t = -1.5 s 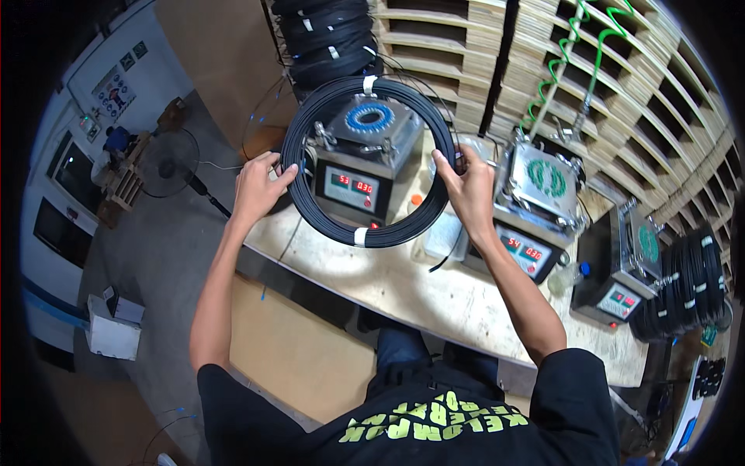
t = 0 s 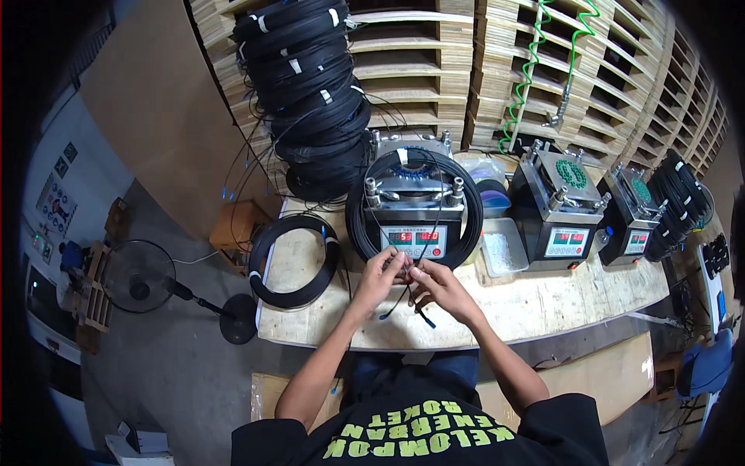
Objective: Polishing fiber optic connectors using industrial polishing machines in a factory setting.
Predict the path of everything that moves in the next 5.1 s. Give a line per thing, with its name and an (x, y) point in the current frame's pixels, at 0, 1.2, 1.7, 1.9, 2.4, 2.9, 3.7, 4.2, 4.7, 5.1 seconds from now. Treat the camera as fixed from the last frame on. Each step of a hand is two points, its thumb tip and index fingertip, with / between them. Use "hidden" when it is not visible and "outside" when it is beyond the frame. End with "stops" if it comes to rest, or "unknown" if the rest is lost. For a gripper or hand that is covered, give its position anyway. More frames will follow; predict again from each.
left hand: (402, 254)/(406, 265) (407, 265)/(408, 261) (417, 264)/(423, 263) (409, 279)/(415, 268) (338, 233)/(337, 229) (322, 175)/(324, 173) (365, 138)/(370, 140) (374, 140)/(375, 149) (388, 138)/(386, 138) (397, 148)/(394, 142)
right hand: (415, 269)/(412, 282) (426, 283)/(419, 295) (422, 274)/(419, 279) (433, 268)/(424, 269) (482, 249)/(469, 249) (501, 156)/(488, 156) (428, 139)/(430, 135) (434, 147)/(438, 144) (427, 144)/(425, 143) (429, 150)/(426, 146)

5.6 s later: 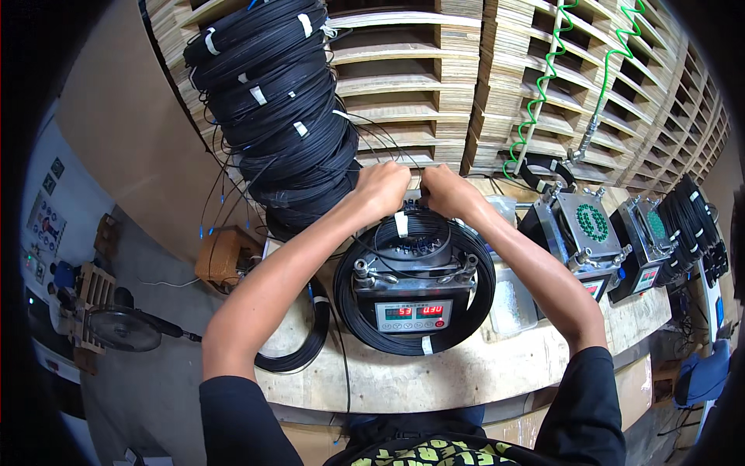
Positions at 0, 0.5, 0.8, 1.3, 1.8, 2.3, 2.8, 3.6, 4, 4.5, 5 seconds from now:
left hand: (395, 201)/(392, 192) (407, 178)/(393, 186) (405, 180)/(404, 185) (401, 181)/(407, 188) (413, 180)/(416, 185) (411, 183)/(418, 189) (412, 181)/(418, 187) (382, 144)/(392, 140) (352, 144)/(391, 160) (344, 160)/(346, 162) (348, 169)/(358, 176)
right hand: (428, 200)/(428, 194) (418, 179)/(428, 171) (439, 173)/(445, 174) (461, 166)/(456, 163) (462, 172)/(456, 161) (456, 169)/(447, 172) (453, 166)/(446, 162) (465, 167)/(471, 156) (457, 193)/(451, 181) (458, 190)/(458, 181) (458, 193)/(456, 186)

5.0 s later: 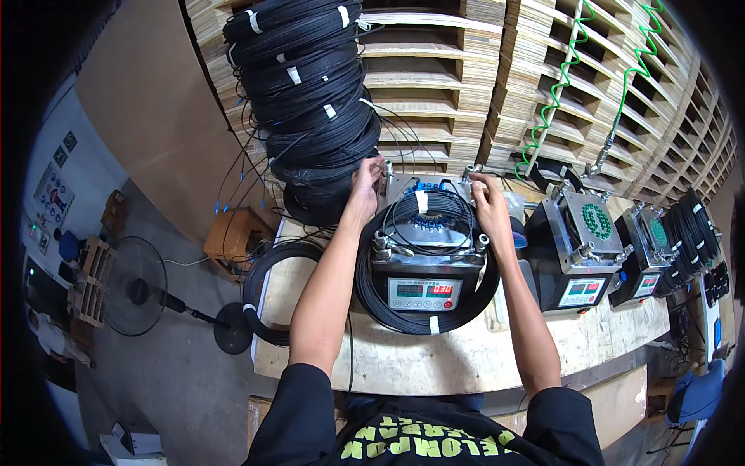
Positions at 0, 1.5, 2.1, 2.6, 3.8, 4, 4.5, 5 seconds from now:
left hand: (370, 153)/(378, 161) (393, 252)/(385, 244) (370, 243)/(365, 234) (365, 255)/(358, 238) (366, 239)/(360, 218) stops
right hand: (472, 182)/(471, 176) (477, 182)/(473, 174) (478, 184)/(473, 177) (479, 185)/(472, 180) (453, 269)/(468, 258) (473, 266)/(482, 261) (494, 249)/(499, 252) (495, 251)/(497, 252)

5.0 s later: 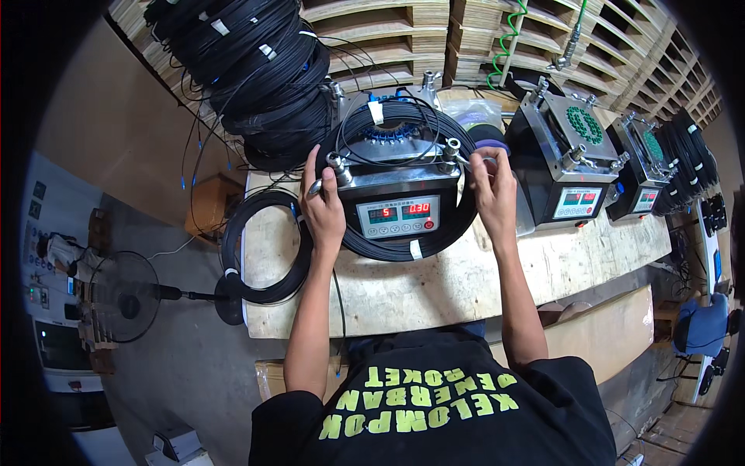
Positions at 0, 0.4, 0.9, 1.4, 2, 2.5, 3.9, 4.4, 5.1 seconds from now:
metal clamp with lever: (335, 91) (335, 91) (335, 91) (335, 91) (335, 91) (335, 91) (335, 91) (337, 93) (311, 84)
left hand: (324, 169)/(316, 148) (324, 170)/(315, 149) (328, 166)/(321, 151) (328, 168)/(316, 147) (320, 182)/(317, 161) (319, 187)/(313, 165) (298, 94)/(313, 110) (320, 83)/(331, 92) (333, 73)/(310, 79)
right hand: (472, 160)/(475, 161) (465, 175)/(474, 174) (423, 225)/(432, 212) (422, 221)/(433, 212) (479, 137)/(464, 133) (475, 134)/(459, 135) (460, 86)/(455, 92) (432, 72)/(430, 79) (420, 67)/(426, 60)

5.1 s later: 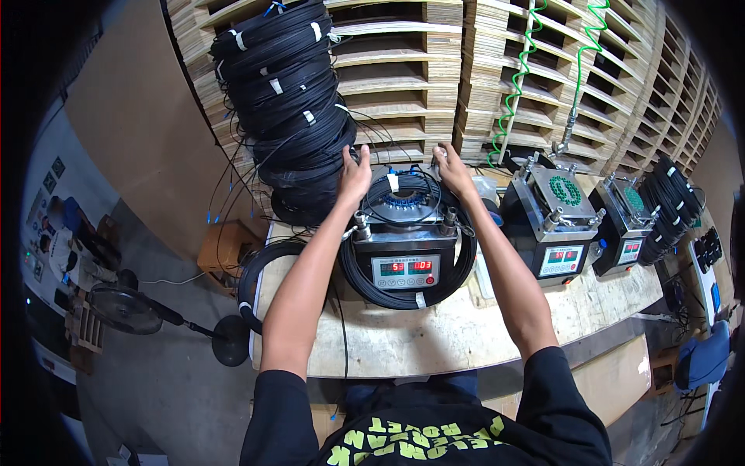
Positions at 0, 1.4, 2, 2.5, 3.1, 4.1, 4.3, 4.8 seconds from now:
metal clamp with lever: (355, 155) (365, 160) (365, 161) (366, 159) (363, 160) (369, 164) stops
left hand: (373, 149)/(352, 151) (369, 147)/(355, 150) (371, 149)/(355, 152) (371, 149)/(356, 151) (369, 149)/(354, 152) (359, 148)/(359, 154) (352, 149)/(358, 160) (345, 151)/(355, 163)
right hand: (439, 151)/(445, 146) (444, 156)/(448, 154) (442, 160)/(447, 156) (441, 161)/(446, 156) (442, 161)/(445, 153) (448, 153)/(458, 148) (452, 148)/(457, 143) (459, 148)/(464, 143)

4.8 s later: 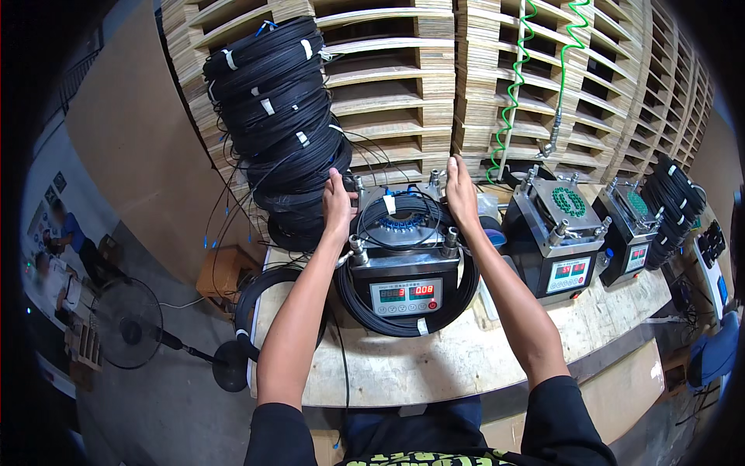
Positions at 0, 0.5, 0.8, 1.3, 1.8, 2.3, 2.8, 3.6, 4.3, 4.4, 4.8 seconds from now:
left hand: (330, 169)/(342, 181) (338, 168)/(345, 177) (336, 171)/(349, 181) (342, 167)/(347, 178) (344, 171)/(343, 181) (344, 172)/(348, 182) (347, 171)/(352, 182) (347, 175)/(343, 181) (340, 182)/(348, 191) stops
right hand: (451, 159)/(457, 154) (458, 160)/(464, 155) (454, 160)/(468, 151) (454, 163)/(464, 153) (453, 162)/(464, 152) (448, 165)/(455, 159) (451, 166)/(446, 173) (452, 168)/(448, 179) (452, 168)/(445, 176) (453, 170)/(446, 178) (456, 170)/(450, 168)

